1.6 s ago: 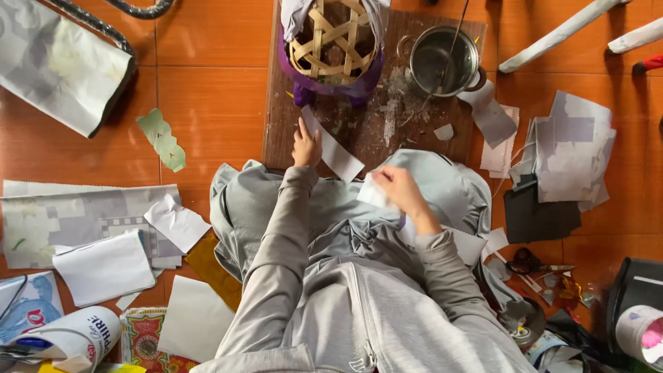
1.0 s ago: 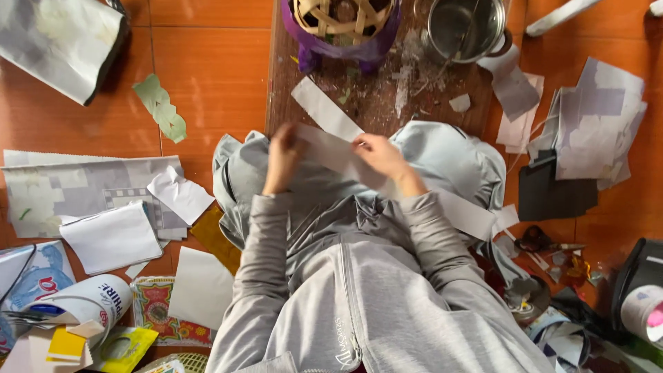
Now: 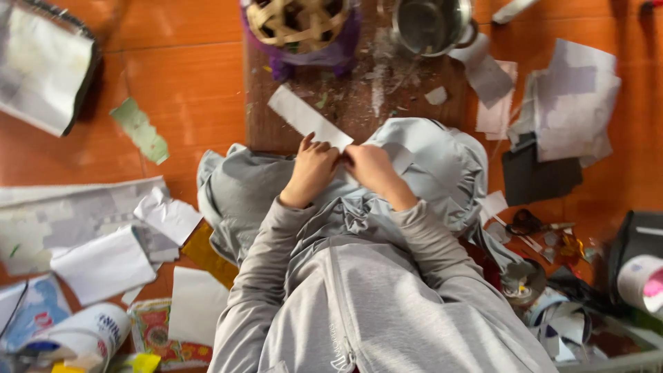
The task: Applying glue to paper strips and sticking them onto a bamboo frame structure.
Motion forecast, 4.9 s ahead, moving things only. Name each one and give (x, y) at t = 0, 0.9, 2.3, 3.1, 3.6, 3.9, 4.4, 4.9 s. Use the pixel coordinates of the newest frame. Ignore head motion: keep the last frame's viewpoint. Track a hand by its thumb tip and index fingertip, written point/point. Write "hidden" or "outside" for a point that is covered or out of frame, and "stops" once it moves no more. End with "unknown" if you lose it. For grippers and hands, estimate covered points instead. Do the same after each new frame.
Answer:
wooden glue brush: hidden hidden hidden (448, 44) (411, 112) (334, 126) (330, 145) (344, 175)
purple and white paper strip: (347, 174) (340, 168) (336, 143) (331, 118) (320, 123) (323, 123) (322, 127) (319, 116)
left hand: (338, 159)/(334, 160) (318, 171)/(307, 167) (336, 170)/(323, 138) (322, 145)/(317, 143) (319, 144)/(319, 146) (330, 148)/(331, 144) (327, 154)/(337, 151) (319, 144)/(331, 140)
right hand: (343, 162)/(348, 159) (346, 142)/(347, 145) (344, 127)/(337, 124) (458, 63)/(455, 60) (429, 154)/(419, 146) (365, 146)/(355, 133) (363, 172)/(349, 160) (366, 195)/(362, 187)

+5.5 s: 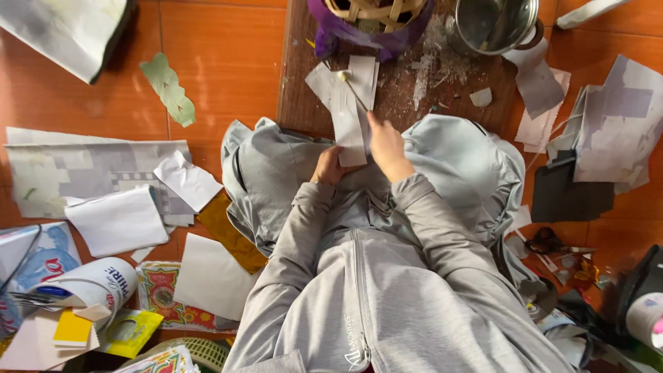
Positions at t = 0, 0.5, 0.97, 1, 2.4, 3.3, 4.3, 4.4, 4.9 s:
wooden glue brush: (356, 97) (360, 100) (484, 58) (489, 53) hidden (520, 52) stops
purple and white paper strip: (347, 119) (348, 123) (345, 113) (348, 114) (360, 26) (362, 55) (360, 22) stops
purple and white paper strip: (362, 83) (362, 83) (362, 83) (362, 83) (362, 83) (362, 83) (351, 104) (353, 100) (344, 112)
left hand: (342, 146)/(355, 144) (342, 147)/(352, 145) (337, 130)/(349, 129) (338, 128)/(349, 128) outside outside (320, 136)/(318, 131) (321, 139)/(321, 132) (339, 139)/(345, 134)
right hand: (378, 131)/(369, 110) (381, 132)/(373, 115) (477, 100)/(489, 88) (481, 94)/(497, 79) (437, 14)/outside (441, 5)/outside (347, 151)/(346, 132) (351, 142)/(349, 132) (384, 132)/(386, 129)

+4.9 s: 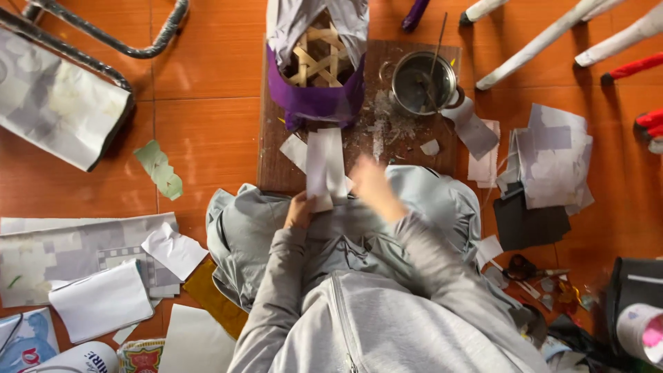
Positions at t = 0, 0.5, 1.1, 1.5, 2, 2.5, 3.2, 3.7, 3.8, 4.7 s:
wooden glue brush: (434, 102) (415, 109) (321, 165) (331, 205) (345, 227) (333, 149) (388, 129) (434, 112) stops
purple and white paper strip: (318, 171) (320, 170) (317, 176) (318, 171) (322, 168) (322, 168) (324, 169) (331, 172) (331, 173) (338, 205)
left hand: (316, 195)/(320, 189) (313, 193)/(317, 184) (318, 200)/(321, 189) (330, 214)/(333, 205) (318, 191)/(330, 188) (318, 192)/(330, 190) (317, 193)/(330, 192) (315, 173)/(330, 173) (316, 172)/(331, 171) (341, 190)/(338, 177)
right hand: (352, 184)/(354, 181) (433, 134)/(430, 124) (351, 183)/(343, 171) (364, 228)/(357, 218) (370, 247)/(365, 241) (353, 184)/(348, 163) (368, 189)/(368, 176) (373, 154)/(375, 134) (349, 192)/(339, 187) (341, 185)/(346, 177)

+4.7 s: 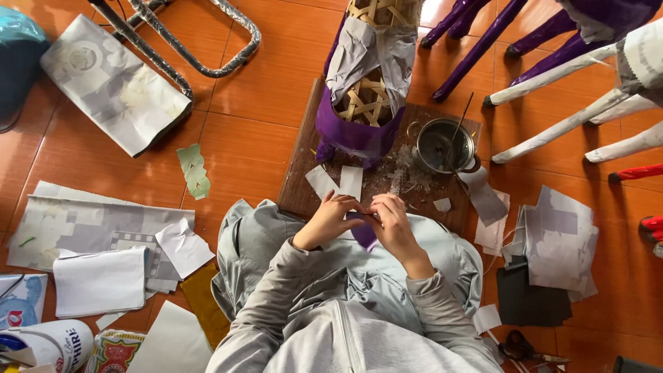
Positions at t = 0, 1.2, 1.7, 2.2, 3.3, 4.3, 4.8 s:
wooden glue brush: (455, 174) (455, 174) (455, 174) (455, 174) (455, 174) (447, 163) (390, 215)
purple and white paper strip: (364, 228) (356, 126) (362, 127) (362, 124) (359, 120) (351, 113) (351, 113)
purple and white paper strip: (351, 184) (351, 184) (351, 184) (351, 184) (351, 184) (347, 206) (348, 207)
left hand: (363, 222)/(363, 212) (289, 108)/(296, 117) (315, 95)/(314, 108) (324, 87)/(321, 104) (316, 104)/(325, 85) (345, 228)/(330, 223) (336, 230)/(339, 227)
right hand: (365, 217)/(371, 210) (416, 137)/(412, 152) (403, 132)/(397, 129) (397, 131)/(394, 134) (389, 136)/(402, 108) (453, 183)/(452, 174) (407, 248)/(403, 243)

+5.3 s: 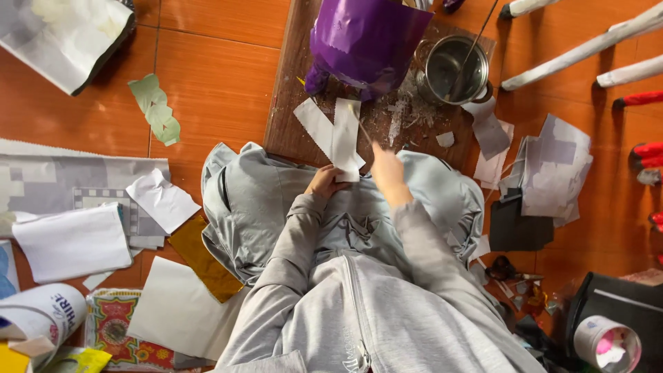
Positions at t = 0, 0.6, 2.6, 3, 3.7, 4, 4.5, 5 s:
wooden glue brush: (364, 128) (365, 201) (488, 106) stops
purple and white paper strip: (346, 140) (346, 136) (343, 140) (346, 136) (385, 142) (393, 53) outside outside
left hand: (341, 169)/(345, 165) (338, 162)/(347, 162) (338, 162)/(342, 162) (335, 154)/(341, 153) (376, 138)/(379, 134) (305, 21)/(307, 24) outside outside
right hand: (377, 162)/(375, 142) (381, 222)/(375, 213) (410, 139)/(402, 133) (366, 165)/(363, 160) (382, 151)/(396, 119) (450, 88)/(444, 82) (469, 12)/(444, 53) (439, 22)/(426, 28)

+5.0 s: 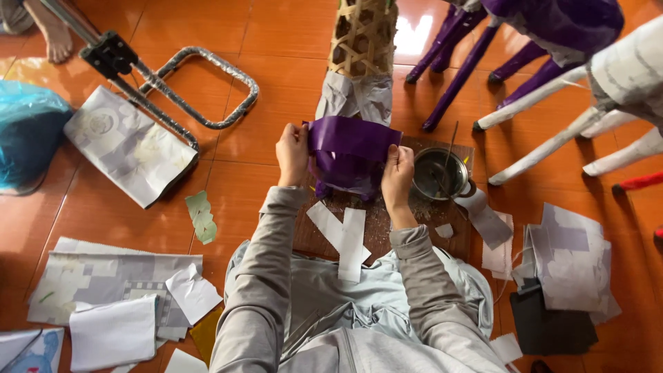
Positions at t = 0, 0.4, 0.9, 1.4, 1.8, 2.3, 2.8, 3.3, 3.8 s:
wooden glue brush: (445, 195) (445, 195) (445, 195) (445, 195) (445, 195) (439, 182) (402, 223) (349, 238) (361, 297)
white paper strip: (352, 245) (352, 245) (352, 245) (352, 245) (352, 245) (352, 245) (337, 240) stops
left hand: (305, 123)/(303, 133) (315, 130)/(319, 140) (307, 130)/(305, 125) (311, 140)/(315, 123) (299, 126)/(315, 117) (335, 243)/(327, 241) (335, 263)/(337, 257) (339, 262)/(343, 258) (338, 264)/(348, 264)
right hand: (393, 145)/(390, 150) (387, 147)/(388, 133) (393, 146)/(405, 130) (384, 148)/(383, 125) (387, 138)/(378, 122) (442, 200)/(445, 187) (413, 258)/(407, 253) (362, 252)/(359, 245) (377, 308)/(373, 301)

